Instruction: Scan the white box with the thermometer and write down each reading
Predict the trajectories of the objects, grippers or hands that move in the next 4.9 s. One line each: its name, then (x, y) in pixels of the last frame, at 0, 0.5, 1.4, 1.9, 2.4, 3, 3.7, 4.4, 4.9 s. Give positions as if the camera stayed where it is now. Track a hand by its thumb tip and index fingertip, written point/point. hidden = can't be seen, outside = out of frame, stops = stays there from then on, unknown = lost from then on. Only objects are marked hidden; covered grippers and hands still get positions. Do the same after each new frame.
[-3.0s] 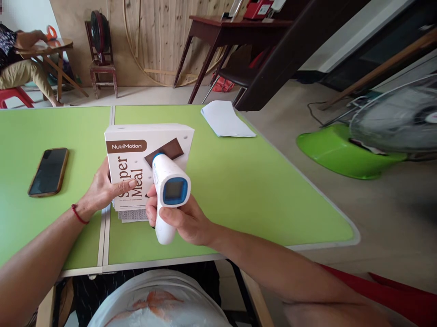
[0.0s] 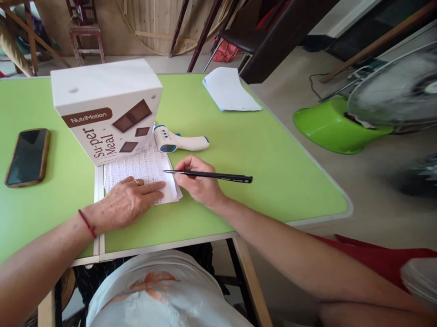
black pen: (209, 175) (204, 179) (203, 179) (203, 178) (204, 179) (206, 176) (207, 177) (203, 182) (162, 181)
left hand: (151, 198)/(159, 197) (150, 198)/(160, 197) (150, 198)/(159, 197) (151, 199)/(159, 197) (151, 198)/(159, 198) (152, 198)/(159, 197) (152, 198)/(159, 197) (154, 200)/(159, 199) (113, 166)/(112, 178)
right hand: (173, 176)/(177, 174) (173, 178)/(178, 182) (173, 177)/(179, 182) (173, 178)/(179, 183) (174, 176)/(180, 183) (176, 175)/(181, 181) (177, 176)/(183, 180) (188, 167)/(183, 169) (184, 175)/(179, 183)

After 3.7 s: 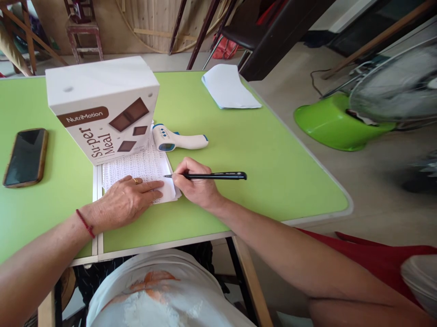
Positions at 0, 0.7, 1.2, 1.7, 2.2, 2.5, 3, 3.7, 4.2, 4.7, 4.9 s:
white Super Meal box: (105, 112) (105, 112) (105, 112) (104, 116) (100, 110) (125, 129) (132, 141) stops
white and blue infrared thermometer: (177, 140) (177, 140) (177, 140) (174, 140) (189, 120) (248, 103) (164, 165) (155, 172) stops
black pen: (206, 176) (202, 181) (161, 180) (160, 184) stops
left hand: (151, 197)/(159, 196) (153, 199)/(159, 198) (112, 166)/(111, 177) (112, 143)/(96, 123) (109, 146)/(83, 124) (119, 154)/(108, 138) (128, 167)/(123, 145) (129, 174)/(125, 146) stops
right hand: (176, 175)/(182, 179) (187, 166)/(183, 168) (184, 174)/(179, 182) (182, 144)/(179, 127) (183, 137)/(189, 115) (208, 137)/(198, 122) (148, 179)/(143, 166) (143, 186)/(141, 185) (138, 187)/(139, 189) (137, 188)/(138, 184) (137, 188)/(138, 181)

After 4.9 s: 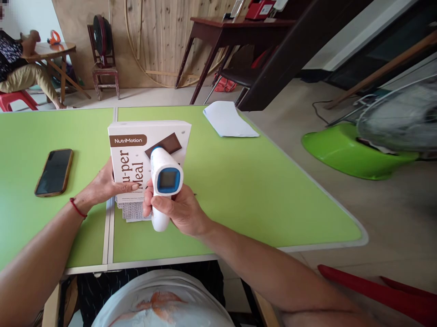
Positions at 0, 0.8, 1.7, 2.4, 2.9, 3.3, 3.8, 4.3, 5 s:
white Super Meal box: (145, 162) (146, 161) (120, 136) (126, 140) (125, 139) (126, 138) stops
white and blue infrared thermometer: (165, 184) (165, 185) (182, 160) (180, 163) (182, 163) (186, 164) stops
black pen: (169, 201) (169, 201) (169, 201) (169, 201) (169, 201) (169, 201) (226, 149) (212, 192) (209, 199)
left hand: (143, 187)/(140, 167) (141, 186)/(139, 164) (125, 165)/(109, 140) (126, 168)/(118, 150) (128, 172)/(119, 153) (126, 170)/(118, 144) (152, 201)/(166, 187) (160, 231)/(170, 214) (160, 235)/(171, 215)
right hand: (150, 199)/(150, 195) (150, 200)/(150, 192) (184, 169)/(179, 156) (183, 168)/(178, 157) (190, 171)/(182, 163) (192, 198)/(192, 203) (188, 174)/(190, 172) (181, 192)/(182, 191) (179, 196)/(184, 202)

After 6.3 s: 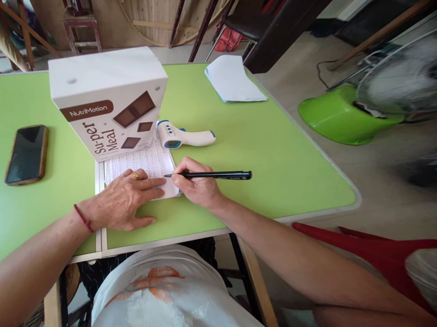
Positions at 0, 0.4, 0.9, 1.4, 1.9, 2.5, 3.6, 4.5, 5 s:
white Super Meal box: (110, 105) (110, 105) (110, 105) (110, 105) (110, 105) (110, 105) (111, 110) (111, 112) (116, 122)
white and blue infrared thermometer: (184, 136) (184, 136) (184, 136) (184, 136) (184, 136) (184, 136) (184, 136) (174, 136) hidden
black pen: (208, 175) (209, 175) (209, 177) (211, 173) (212, 174) (217, 174) (164, 183) stops
left hand: (153, 218)/(164, 195) (153, 218)/(164, 195) (153, 218)/(164, 195) (153, 218)/(164, 195) (153, 218)/(164, 195) (153, 218)/(164, 195) (108, 140)/(74, 111) (116, 145)/(97, 121) (112, 145)/(102, 128)
right hand: (175, 175)/(179, 182) (176, 174)/(181, 181) (176, 175)/(181, 181) (177, 173)/(182, 179) (178, 173)/(184, 179) (180, 171)/(185, 176) (184, 171)/(176, 171) (182, 150)/(174, 139) (172, 174)/(167, 159)

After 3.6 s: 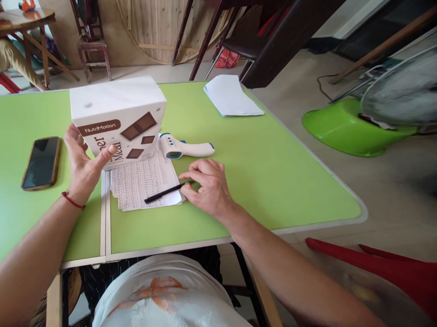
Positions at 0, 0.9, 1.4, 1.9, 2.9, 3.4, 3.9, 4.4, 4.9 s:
white Super Meal box: (119, 124) (120, 126) (125, 135) (130, 140) (140, 149) stops
white and blue infrared thermometer: (184, 148) (176, 147) (194, 147) (169, 169) (165, 172) stops
left hand: (116, 150)/(88, 125) (123, 155)/(107, 133) (120, 155)/(111, 140) unknown
right hand: (187, 180)/(179, 180) (185, 160)/(177, 149) (173, 182)/(168, 168) (155, 193)/(154, 180) (152, 192)/(151, 185) (151, 194)/(151, 187) (150, 195)/(150, 184) (149, 194)/(150, 182) (150, 194)/(149, 179)

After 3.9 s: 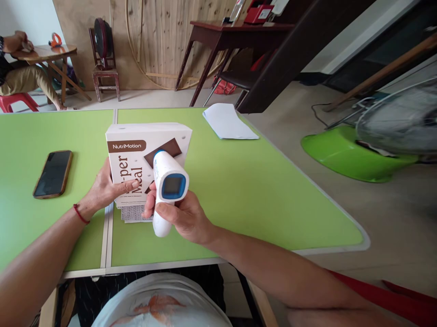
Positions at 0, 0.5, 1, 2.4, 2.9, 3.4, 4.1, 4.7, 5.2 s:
white Super Meal box: (145, 164) (145, 164) (145, 164) (129, 144) stops
white and blue infrared thermometer: (168, 189) (168, 189) (167, 188) (177, 166) (183, 167) stops
black pen: (171, 206) (171, 206) (171, 206) (171, 206) (168, 206) (181, 166) (213, 203) (207, 205) (208, 206)
left hand: (141, 184)/(131, 163) (141, 184)/(132, 165) (141, 184)/(131, 162) (123, 166)/(111, 144) (142, 187)/(128, 166) (157, 214)/(156, 204) (157, 224)/(165, 218) (157, 228)/(167, 218) (157, 229)/(169, 219)
right hand: (154, 208)/(154, 198) (153, 207)/(154, 196) (153, 207)/(153, 193) (180, 174)/(177, 161) (187, 203)/(187, 206) (197, 182)/(198, 181) (178, 200)/(182, 203) (176, 201)/(179, 207) (176, 202)/(180, 208)

